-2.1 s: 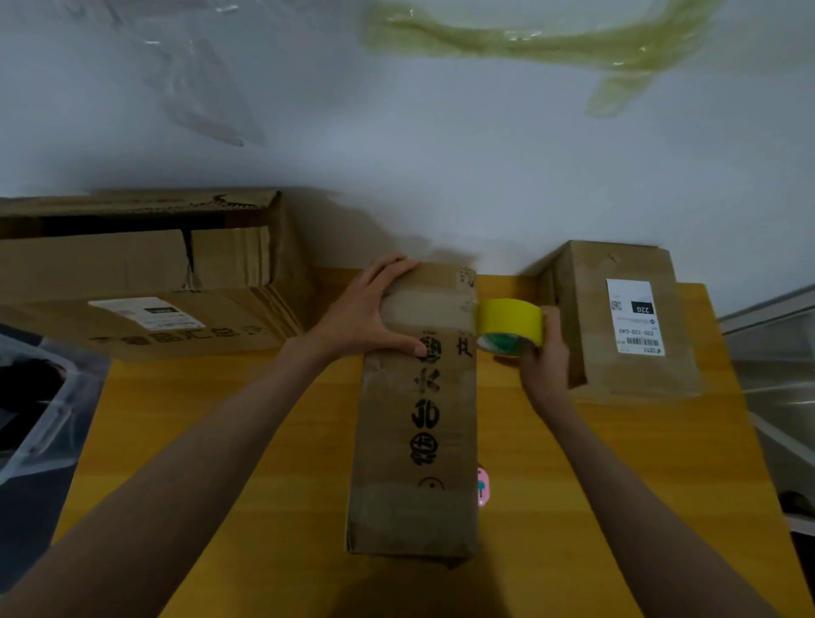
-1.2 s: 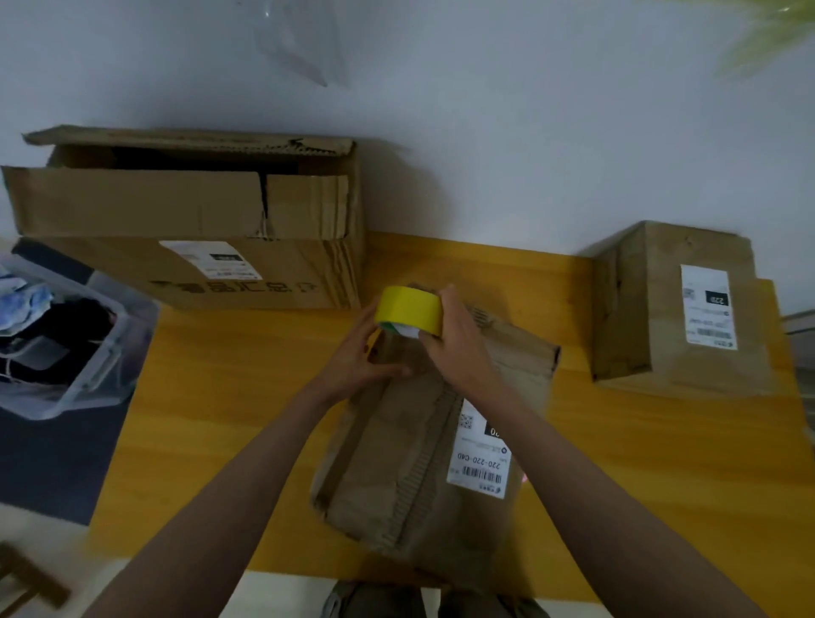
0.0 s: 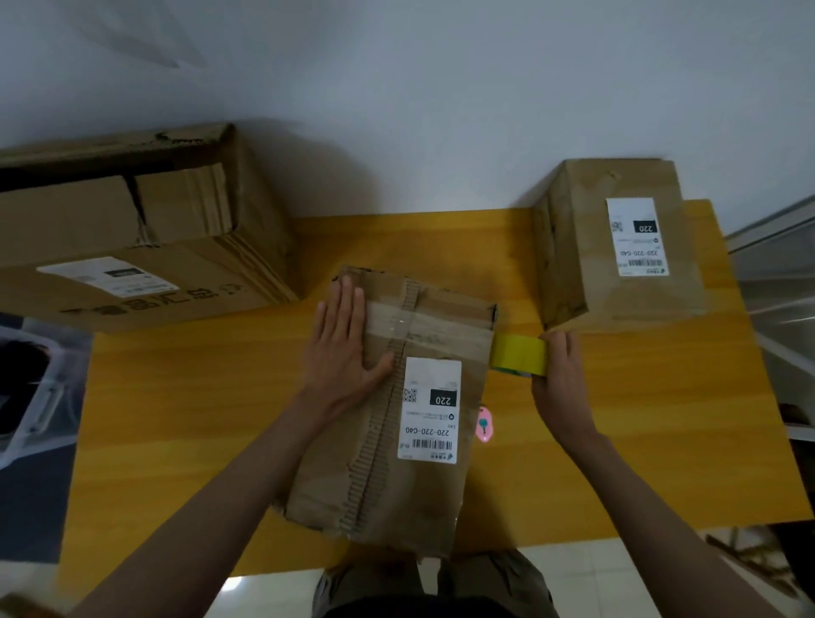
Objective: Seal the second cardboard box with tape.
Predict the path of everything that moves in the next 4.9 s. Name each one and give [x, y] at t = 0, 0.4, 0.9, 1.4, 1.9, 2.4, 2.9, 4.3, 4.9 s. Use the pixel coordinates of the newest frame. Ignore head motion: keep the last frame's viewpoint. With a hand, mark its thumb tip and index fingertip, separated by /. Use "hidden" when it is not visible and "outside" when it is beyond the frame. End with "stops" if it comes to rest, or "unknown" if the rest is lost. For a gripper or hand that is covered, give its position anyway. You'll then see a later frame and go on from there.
long cardboard box with a torn seam: [392, 410] [378, 402] [378, 410] stops
yellow tape roll: [518, 354] [499, 328] [499, 325] [494, 326] [506, 324] [518, 322] [498, 325] [523, 393] [500, 417]
small pink box cutter: [484, 423] [484, 423] [492, 415] [530, 343] [497, 325] [487, 317] [504, 384] [565, 454] [542, 464]
left hand: [395, 349]/[357, 290] [483, 360]/[459, 296] [484, 304]/[484, 271] [505, 310]/[503, 314] [498, 306]/[500, 313] [490, 304]/[504, 314] [506, 309]/[504, 312] [490, 368]/[499, 361] [464, 390]/[483, 386]
right hand: [540, 366]/[535, 347] [510, 346]/[517, 315] [482, 417]/[484, 406] [523, 341]/[525, 333] [481, 317]/[488, 314] [480, 309]/[481, 312] [498, 385]/[504, 384] [499, 433]/[531, 416] [497, 434]/[509, 434]

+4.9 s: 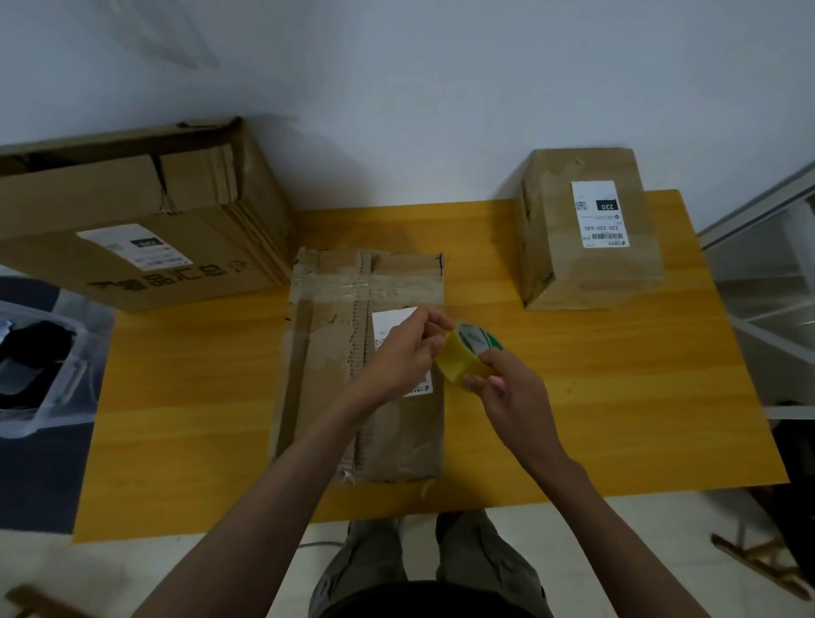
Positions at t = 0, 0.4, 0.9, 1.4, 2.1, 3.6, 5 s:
yellow tape roll: [466, 354] [470, 355] [476, 355] [481, 357] [470, 394] [451, 400] [511, 460]
small pink box cutter: [495, 381] [506, 383] [501, 384] [498, 385] [506, 417] [500, 429] [530, 437]
left hand: [436, 336]/[452, 330] [452, 336]/[451, 331] [446, 332]/[441, 334] [421, 316]/[421, 320] [426, 449]/[423, 453] [413, 390]/[409, 374] [369, 454]/[363, 467]
right hand: [467, 375]/[476, 373] [472, 373]/[479, 370] [466, 381]/[477, 373] [469, 383]/[481, 375] [468, 412]/[480, 406] [458, 427]/[471, 426] [490, 453]/[527, 449]

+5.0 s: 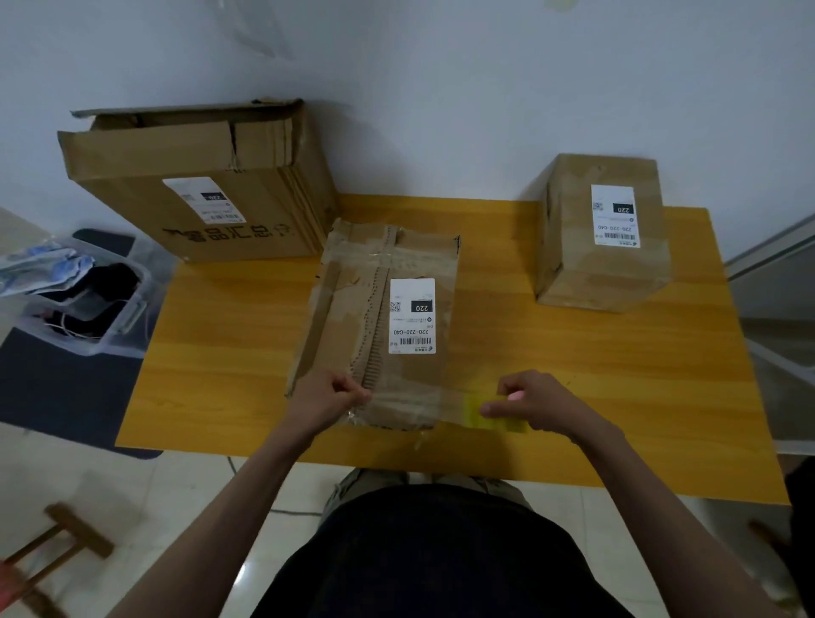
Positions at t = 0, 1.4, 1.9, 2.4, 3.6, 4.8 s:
long cardboard box with a torn seam: [377, 322] [373, 318] [369, 319] [365, 315] [381, 303] [400, 250]
yellow tape roll: [494, 412] [449, 419] [438, 424] [414, 426] [456, 391] [409, 290]
small pink box cutter: [516, 396] [474, 413] [467, 417] [443, 425] [483, 398] [432, 260]
left hand: [370, 391]/[363, 399] [364, 394]/[354, 406] [353, 393]/[338, 399] [314, 388]/[281, 389] [342, 330]/[294, 315] [344, 320]/[339, 328]
right hand: [477, 405]/[512, 407] [445, 419]/[468, 425] [436, 425]/[459, 428] [414, 432]/[432, 440] [458, 395]/[466, 406] [395, 277]/[405, 282]

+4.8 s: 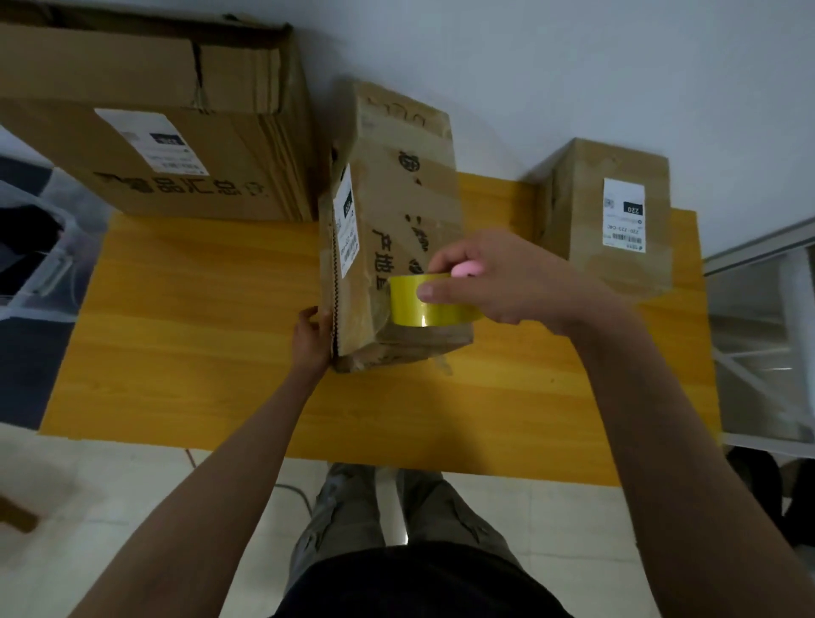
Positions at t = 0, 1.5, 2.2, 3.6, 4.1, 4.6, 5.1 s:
long cardboard box with a torn seam: [395, 229] [351, 225] [356, 219] [359, 219] [356, 223] [349, 226] [339, 226]
yellow tape roll: [433, 299] [445, 299] [448, 300] [461, 291] [481, 299] [475, 311] [406, 336]
small pink box cutter: [466, 269] [500, 295] [479, 368] [487, 352] stops
left hand: [328, 306]/[319, 311] [341, 352]/[329, 266] [401, 320]/[398, 284] [400, 347]/[431, 257] [415, 284]/[426, 263] [417, 307]/[410, 275] [358, 303]/[289, 234]
right hand: [421, 286]/[428, 290] [469, 324]/[465, 270] [479, 368]/[473, 369] [481, 295]/[465, 270] [510, 314]/[488, 281] [503, 321]/[487, 286] [405, 337]/[413, 310]

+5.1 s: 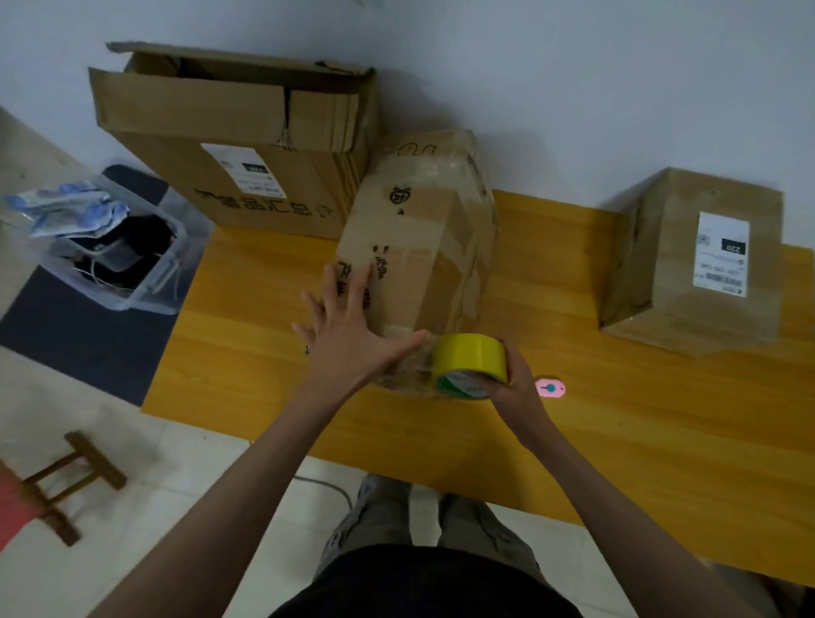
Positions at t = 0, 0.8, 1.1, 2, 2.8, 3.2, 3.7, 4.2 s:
long cardboard box with a torn seam: [414, 255] [492, 251] [480, 252] [469, 267] [465, 269] [457, 268] [479, 232] [460, 235]
yellow tape roll: [469, 364] [551, 342] [607, 375] [566, 366] [560, 366] [560, 366] [509, 312] [490, 325]
left hand: [427, 332]/[368, 259] [480, 308]/[433, 243] [442, 290]/[406, 244] [420, 322]/[395, 285] [418, 302]/[394, 307] [393, 301]/[389, 302] [442, 307]/[435, 241] [474, 364]/[457, 299]
right hand: [468, 366]/[478, 341] [569, 364]/[579, 325] [637, 397]/[634, 364] [589, 380]/[582, 355] [551, 361]/[543, 358] [540, 357]/[532, 356] [520, 311]/[525, 289] [519, 330]/[524, 294]

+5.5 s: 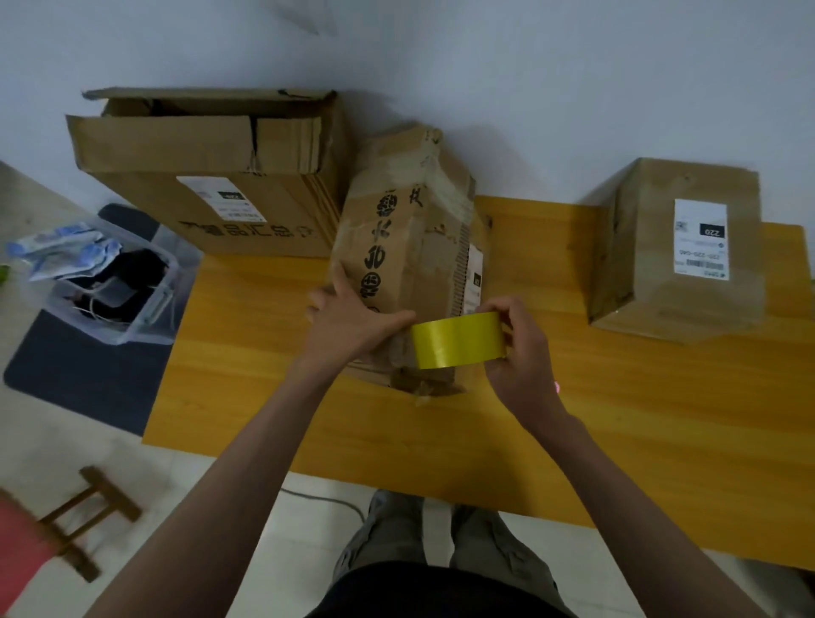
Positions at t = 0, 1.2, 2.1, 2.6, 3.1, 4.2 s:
long cardboard box with a torn seam: [410, 255] [440, 285] [435, 285] [421, 284] [420, 276] [420, 276]
yellow tape roll: [457, 340] [559, 361] [547, 359] [522, 360] [521, 363] [534, 360]
small pink box cutter: [556, 387] [556, 387] [556, 387] [542, 394] [578, 364] [502, 350]
left hand: [414, 310]/[338, 258] [423, 356]/[400, 314] [521, 384]/[514, 341] [520, 373]/[502, 341] [532, 354]/[526, 346] [527, 339]/[530, 345]
right hand: [481, 342]/[477, 318] [590, 379]/[579, 352] [564, 380]/[555, 351] [539, 400]/[542, 388] [580, 367]/[569, 353] [498, 354]/[509, 339]

